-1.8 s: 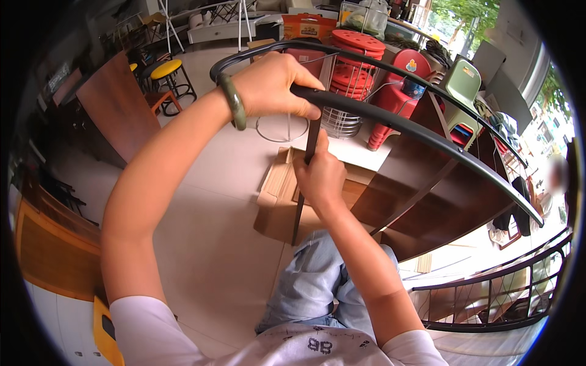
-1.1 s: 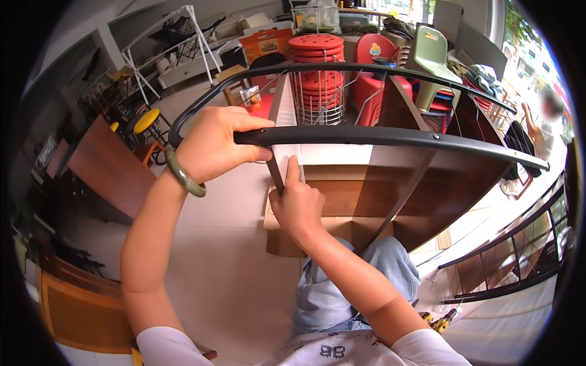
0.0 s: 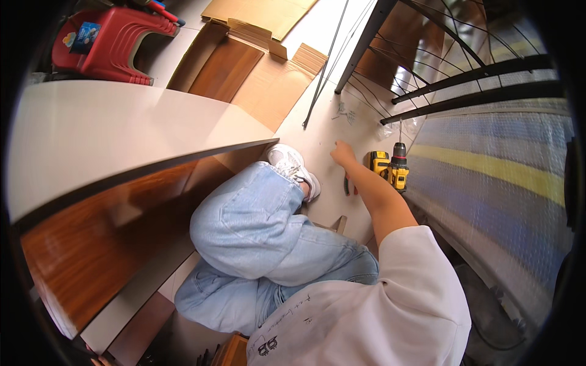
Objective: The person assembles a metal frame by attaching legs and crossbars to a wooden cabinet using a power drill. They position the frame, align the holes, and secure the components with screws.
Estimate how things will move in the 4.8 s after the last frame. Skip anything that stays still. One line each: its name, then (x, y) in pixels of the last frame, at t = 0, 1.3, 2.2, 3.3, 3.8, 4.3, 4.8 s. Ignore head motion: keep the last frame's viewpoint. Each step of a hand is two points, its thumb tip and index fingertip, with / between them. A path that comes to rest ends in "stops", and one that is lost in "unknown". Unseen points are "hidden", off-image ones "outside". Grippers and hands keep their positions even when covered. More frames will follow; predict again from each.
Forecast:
black metal rack with wooden shelves: (119, 192) (98, 219) (91, 346) (89, 323) (87, 333) (91, 346) (90, 345)
wooden shelf panel with white underside: (137, 293) (139, 305) (115, 347) (118, 334) (115, 342) (111, 349) (110, 348)
left hand: (96, 351)/(91, 347) (105, 355)/(97, 350) (104, 345)/(91, 341) (92, 342)/(80, 333) (103, 344)/(89, 336) stops
right hand: (336, 151)/(337, 145) (305, 142)/(302, 133) unknown

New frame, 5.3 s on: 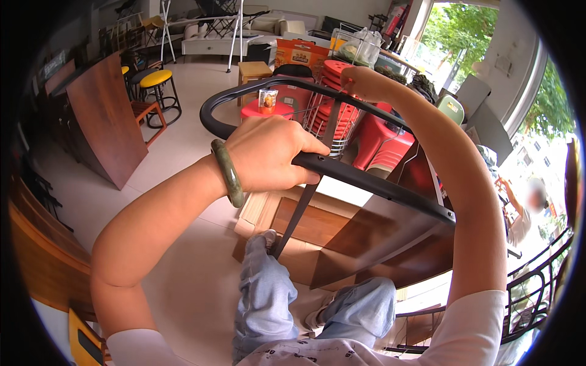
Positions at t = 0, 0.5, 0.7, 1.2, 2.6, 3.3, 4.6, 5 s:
right hand: (349, 86)/(341, 86) (348, 83)/(344, 83) (348, 87)/(343, 86) (343, 88)/(336, 85) (339, 81)/(351, 93) (340, 88)/(345, 88) (339, 86)/(344, 87) (340, 93)/(343, 92)

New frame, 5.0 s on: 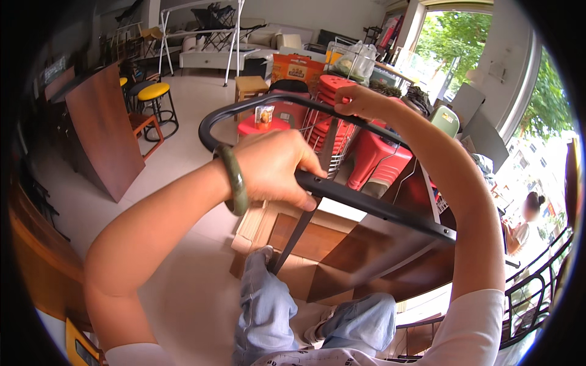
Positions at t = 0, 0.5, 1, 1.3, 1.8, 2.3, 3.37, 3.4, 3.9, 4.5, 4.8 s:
black metal rack with wooden shelves: (366, 203) (373, 208) (381, 211) (389, 216) (366, 216) (368, 215) (366, 221) (367, 221) (367, 224) (363, 217) (362, 226)
wooden shelf panel with white underside: (308, 214) (308, 214) (327, 207) (330, 212) (299, 223) (299, 215) (299, 221) stops
left hand: (304, 207)/(313, 177) (303, 205)/(313, 176) (299, 204)/(311, 173) (295, 200)/(316, 166) (307, 197)/(293, 158) (312, 194)/(294, 168) (310, 195)/(296, 168) (310, 195)/(296, 168) (311, 194)/(293, 168) (310, 195)/(296, 168) (307, 197)/(296, 172)
right hand: (337, 111)/(340, 110) (332, 106)/(335, 108) (327, 109)/(328, 106) (317, 103)/(325, 103) (328, 153)/(308, 145) (330, 165)/(320, 156) (334, 170)/(326, 164) (334, 171)/(325, 165) (322, 167)/(329, 166) (326, 171)/(326, 164) (325, 176)/(324, 169)

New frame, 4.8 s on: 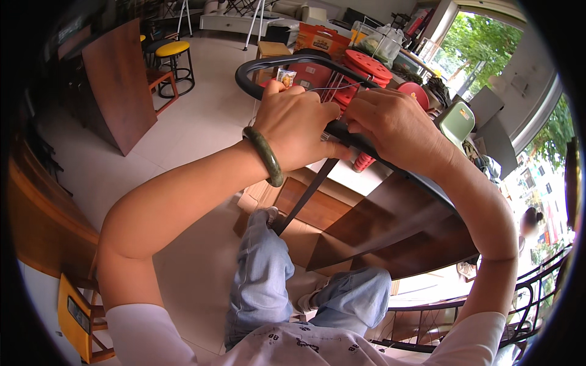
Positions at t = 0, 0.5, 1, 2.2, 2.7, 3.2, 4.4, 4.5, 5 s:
black metal rack with wooden shelves: (385, 183) (389, 174) (391, 208) (352, 168) (412, 198) (386, 170) (389, 167) stops
wooden shelf panel with white underside: (324, 170) (326, 165) (326, 169) (292, 173) (340, 186) (318, 164) (323, 170) stops
yellow and black cordless drill: (380, 348) (380, 348) (380, 348) (349, 353) (421, 339) (526, 136) (472, 39) (471, 41) (469, 49)
left hand: (336, 148)/(329, 123) (337, 146)/(325, 118) (330, 148)/(326, 123) (284, 52)/(284, 53) (316, 131)/(342, 106) (328, 139)/(349, 117) (339, 143)/(351, 116) stops
right hand: (358, 128)/(358, 121) (352, 117)/(361, 118) (347, 129)/(356, 126) (351, 348)/(353, 353) (421, 343)/(432, 331) (525, 161)/(511, 123) (481, 59)/(448, 36) (473, 57)/(444, 38) (480, 49)/(452, 31)

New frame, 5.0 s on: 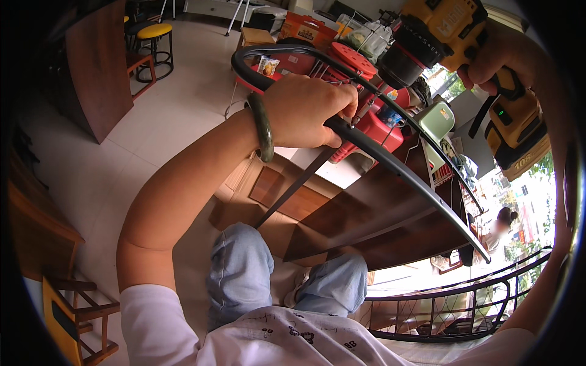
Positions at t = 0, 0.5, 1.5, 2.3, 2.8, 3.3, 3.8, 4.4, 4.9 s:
black metal rack with wooden shelves: (380, 165) (376, 165) (380, 150) (383, 151) (383, 149) (381, 146) (379, 156) (380, 203) (317, 174)
wooden shelf panel with white underside: (314, 165) (313, 166) (322, 154) (322, 153) (325, 154) (324, 153) (316, 154) (325, 171) (270, 164)
yellow and black cordless drill: (478, 69) (475, 71) (442, 46) (444, 49) (437, 42) (435, 46) (472, 76) (421, 321) (343, 338)
small metal screw: (353, 124) (350, 125) hidden hidden hidden hidden (336, 128) hidden hidden
left hand: (335, 139)/(342, 114) (334, 138)/(338, 116) (322, 144)/(335, 127) (322, 145)/(336, 127) (326, 145)/(339, 130) (329, 141)/(340, 131) (316, 139)/(336, 119) (306, 112)/(318, 97) (276, 69)/(283, 42)
right hand: (484, 67)/(457, 43) (477, 72)/(453, 48) (427, 48)/(421, 40) (429, 49)/(420, 41) (418, 42)/(417, 39) (421, 47)/(419, 45) (448, 61)/(441, 53) (409, 332)/(417, 317) (335, 334)/(338, 334)

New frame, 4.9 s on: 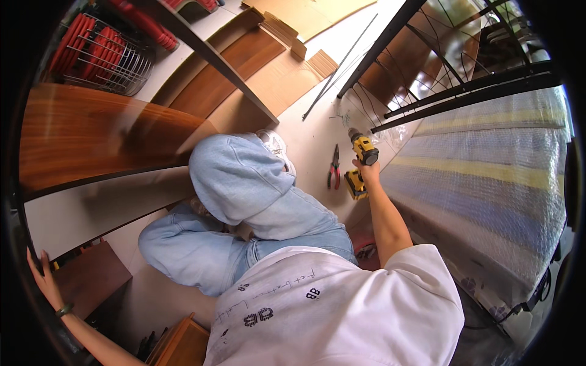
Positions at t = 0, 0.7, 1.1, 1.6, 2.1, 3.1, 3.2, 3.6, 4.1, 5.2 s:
black metal rack with wooden shelves: (119, 137) (111, 123) (99, 143) (39, 236) (71, 221) (77, 215) (76, 196) (33, 196) (95, 134) (103, 163)
wooden shelf panel with white underside: (101, 203) (102, 208) (77, 220) (53, 267) (67, 280) (94, 299) (78, 283) hidden hidden hidden
yellow and black cordless drill: (361, 163) (369, 168) (374, 162) stops
left hand: (40, 253)/(29, 245) (40, 254)/(31, 249) (50, 268)/(37, 264) (38, 250)/(37, 225) unknown
right hand: (354, 161)/(358, 156) (364, 173)/(370, 171) (339, 160)/(340, 158) unknown

